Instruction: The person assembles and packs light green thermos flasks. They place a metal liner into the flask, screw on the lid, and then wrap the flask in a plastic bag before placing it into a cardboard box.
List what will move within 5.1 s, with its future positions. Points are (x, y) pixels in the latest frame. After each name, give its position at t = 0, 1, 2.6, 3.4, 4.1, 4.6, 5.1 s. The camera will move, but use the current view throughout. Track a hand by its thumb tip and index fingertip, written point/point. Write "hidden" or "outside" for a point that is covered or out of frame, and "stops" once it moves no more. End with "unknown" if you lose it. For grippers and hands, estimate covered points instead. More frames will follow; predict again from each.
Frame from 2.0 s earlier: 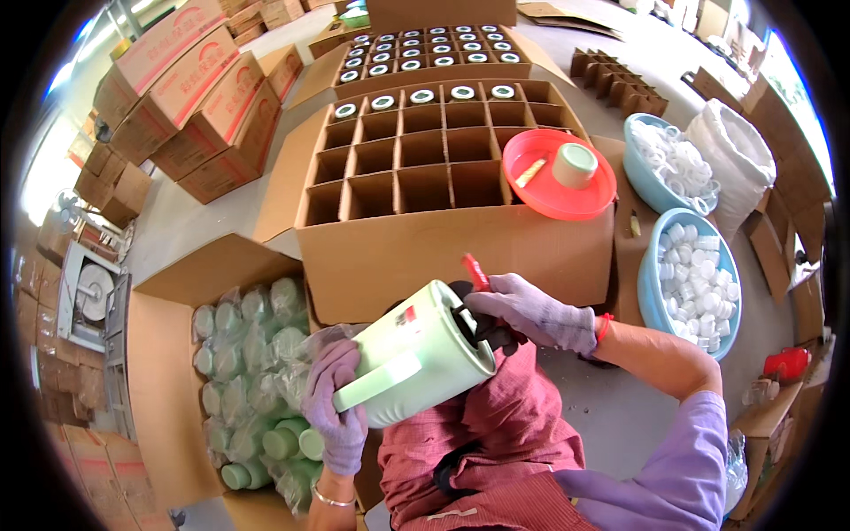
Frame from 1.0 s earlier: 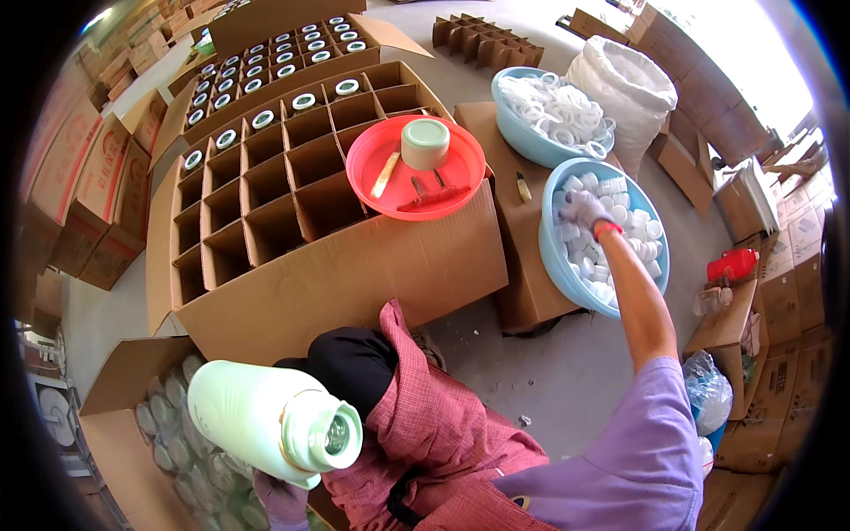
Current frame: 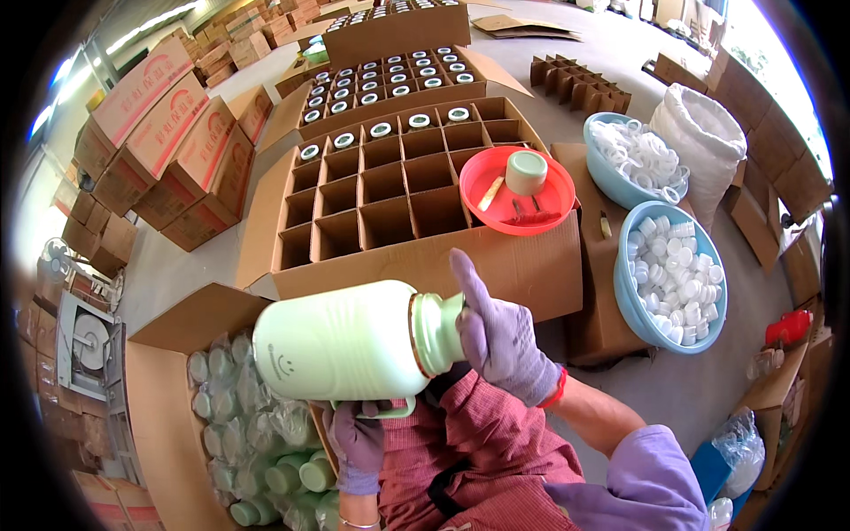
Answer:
light green thermos flask: (356, 342) (330, 314) (438, 454) (438, 454) (455, 454) (272, 526) (274, 516)
light green cup cap: (526, 171) (413, 272) (396, 406) (396, 406) (419, 396) (273, 481) (255, 515)
clear plastic bag: hidden hidden (215, 333) (335, 335) (426, 453) outside (262, 517)
left hand: (353, 404)/(353, 381) (350, 381)/(340, 363) (143, 356)/(148, 335) (352, 395)/(355, 383) (415, 488)/(407, 463) outside (296, 515)/(293, 515)
right hand: (458, 320)/(464, 256) (422, 292)/(425, 231) (303, 353)/(276, 326) (426, 300)/(426, 289) (537, 479)/(524, 470) (350, 494)/(327, 493) (368, 449)/(353, 444)

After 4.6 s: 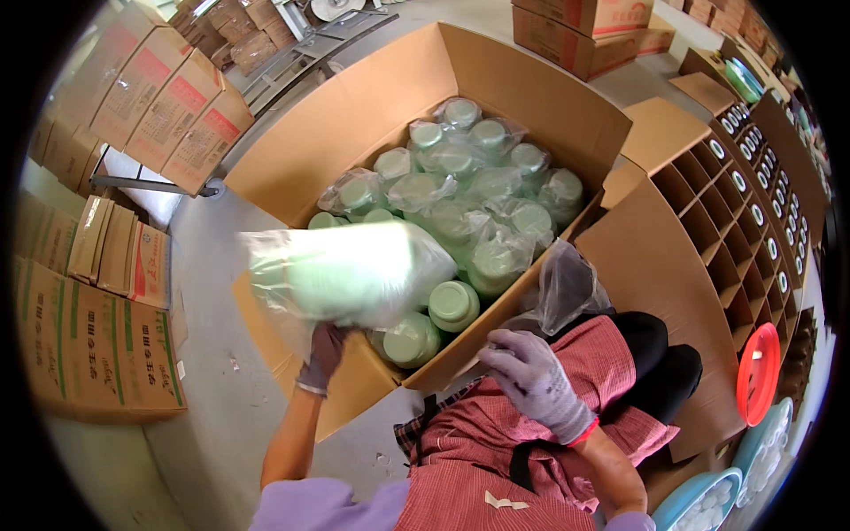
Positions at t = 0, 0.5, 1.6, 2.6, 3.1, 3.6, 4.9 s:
light green thermos flask: (348, 276) (338, 257) (352, 260) stops
light green cup cap: (422, 262) (329, 240) (345, 251) (345, 251) (345, 251) hidden hidden
clear plastic bag: (343, 275) (332, 249) (347, 251) stops
light green thermos flask: (331, 226) hidden (330, 233) (312, 192) (662, 389) (659, 454) (745, 324)
light green cup cap: (324, 223) hidden (327, 226) (289, 171) (620, 315) (629, 397) (759, 372)
left hand: (334, 318)/(346, 307) (350, 277)/(346, 273) (333, 259)/(333, 256) (309, 191)/(276, 156) (648, 303)/(666, 262) (667, 379)/(671, 356) (695, 371)/(752, 321)
right hand: (501, 375)/(494, 353) (544, 359)/(540, 341) (538, 370)/(540, 350) (534, 347)/(534, 322) (612, 393)/(687, 326) (651, 417)/(690, 376) (761, 395)/(754, 388)

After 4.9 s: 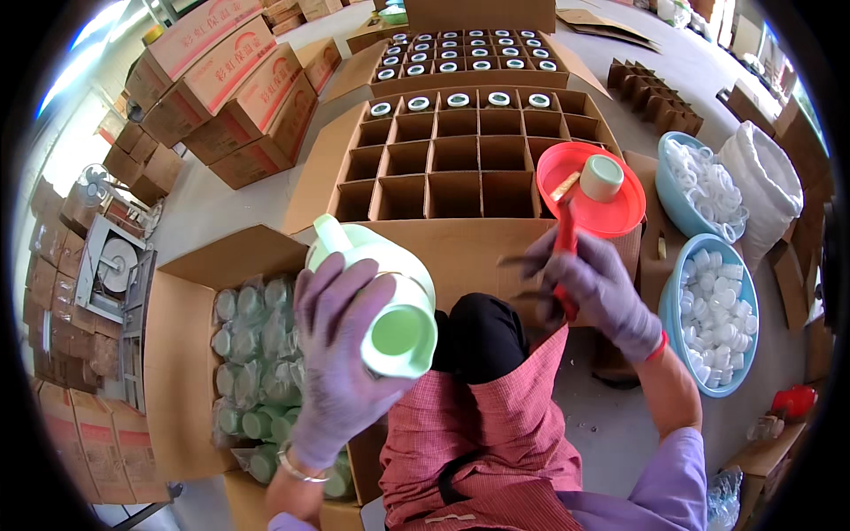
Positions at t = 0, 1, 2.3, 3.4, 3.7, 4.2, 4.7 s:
red-handled pronged wrench: (564, 259) (584, 212) stops
light green thermos flask: (379, 292) (362, 321) (340, 326) (319, 343) (319, 346) (299, 337) (467, 398)
small yellow-handled knife: (566, 186) (549, 154) (460, 374) (435, 440) (422, 444) (520, 287) (556, 186)
left hand: (409, 359)/(374, 287) (416, 348)/(389, 303) (430, 360)/(409, 347) (419, 413)/(390, 385) (416, 393)/(379, 378) (357, 369)/(284, 351) (380, 400)/(392, 377)
right hand: (546, 251)/(536, 253) (553, 180)/(552, 161) (490, 396)/(479, 360) (440, 427)/(426, 446) (430, 437)/(390, 442) (537, 308)/(532, 288) (466, 365)/(454, 334)

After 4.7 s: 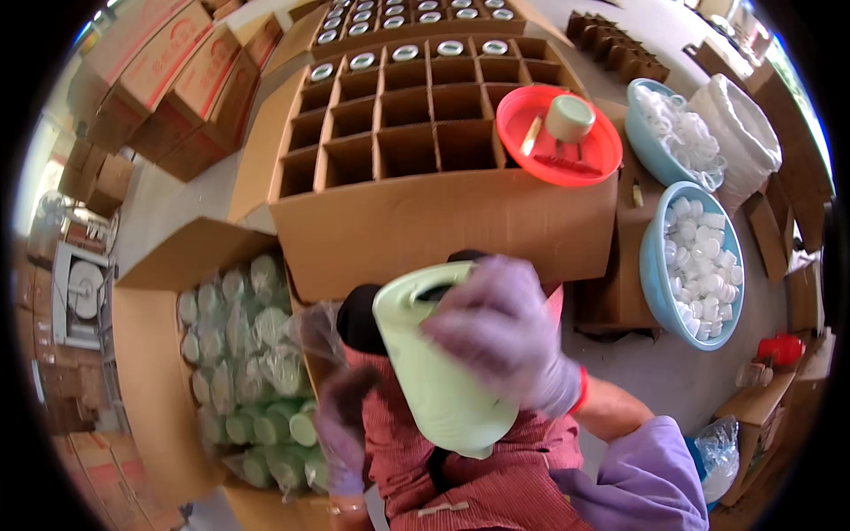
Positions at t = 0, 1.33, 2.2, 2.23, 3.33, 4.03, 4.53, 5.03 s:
light green thermos flask: (449, 365) (440, 386) stops
green base lid with black center: (428, 292) (337, 250) (405, 153) (402, 148) (413, 135) (443, 122) stops
shiny silver flask liner: (495, 49) (495, 49) (495, 49) (495, 49) (495, 49) (513, 53) (454, 9) (319, 75)
left hand: (353, 390)/(364, 361) (300, 286)/(338, 265) (430, 200)/(401, 142) (426, 191)/(399, 140) (449, 179)/(436, 132) (409, 167)/(405, 145) (384, 149)/(365, 126) (342, 100)/(283, 59)
right hand: (443, 346)/(425, 313) (392, 306)/(357, 292) (410, 148)/(405, 129) (408, 148)/(404, 128) (403, 154)/(401, 122) (507, 58)/(506, 50) (504, 1)/outside (372, 86)/(350, 105)

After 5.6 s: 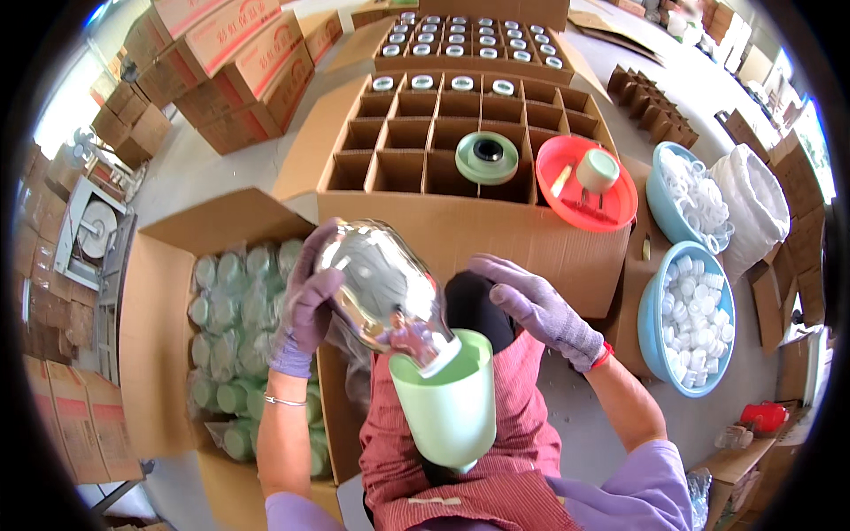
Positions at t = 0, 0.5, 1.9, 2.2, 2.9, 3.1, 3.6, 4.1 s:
light green thermos flask: (448, 402) (392, 441) (441, 395) (441, 395) (441, 404) (438, 407) (502, 420) (495, 383)
green base lid with black center: (486, 157) (486, 157) (433, 167) (445, 246) (430, 368) (428, 371) (543, 392) (563, 372)
shiny silver flask liner: (385, 292) hidden (439, 380) (439, 380) hidden hidden hidden hidden
left hand: (334, 274)/(337, 225) (367, 444)/(340, 406) (407, 275)/(417, 261) (469, 300)/(467, 251) (418, 403)/(434, 363) (417, 411)/(435, 367) (437, 391)/(443, 371) (452, 397)/(465, 368)
right hand: (492, 292)/(475, 265) (472, 461)/(451, 428) (446, 190)/(430, 152) (451, 232)/(429, 228) (426, 342)/(414, 330) (420, 357)/(408, 338) (540, 403)/(555, 373) (533, 360)/(527, 318)

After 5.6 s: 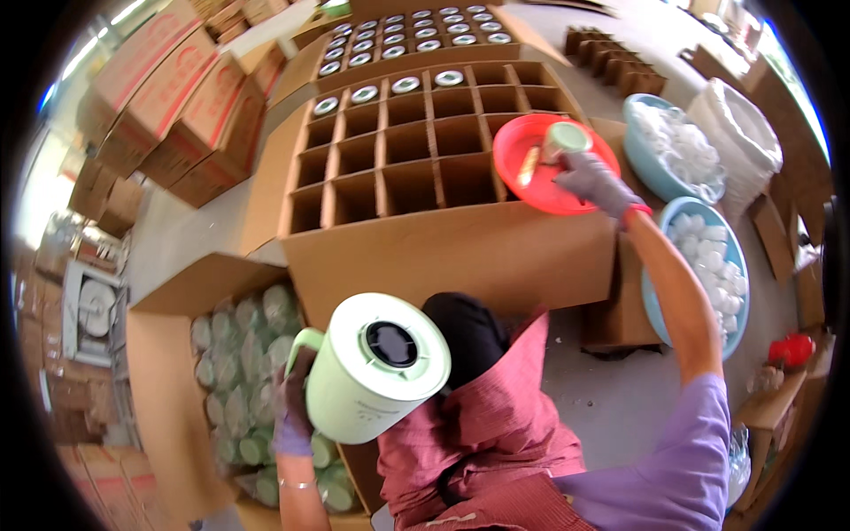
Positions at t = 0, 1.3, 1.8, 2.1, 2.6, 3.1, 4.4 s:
red-handled pronged wrench: (558, 179) (545, 188) (574, 192) stops
light green thermos flask: (372, 372) (441, 434) (370, 387) (366, 340) (387, 311) (366, 323) (370, 272)
light green cup cap: (566, 141) (566, 141) (566, 141) (566, 141) (566, 141) (566, 141) (458, 259)
green base lid with black center: (389, 345) (433, 390) hidden hidden hidden hidden hidden
white plastic stopper: hidden hidden hidden (693, 226) (492, 316) (463, 312) hidden
left hand: (306, 364)/(314, 350) (391, 451)/(380, 404) (343, 424)/(340, 403) (348, 395)/(346, 372) (363, 366)/(372, 348) (364, 380)/(368, 372) (356, 334)/(363, 323)
right hand: (560, 182)/(560, 179) (539, 197)/(545, 185) (676, 215)/(684, 204) (681, 225)/(693, 214) (527, 312)/(510, 286) (476, 309)/(474, 263) (460, 314)/(459, 219)

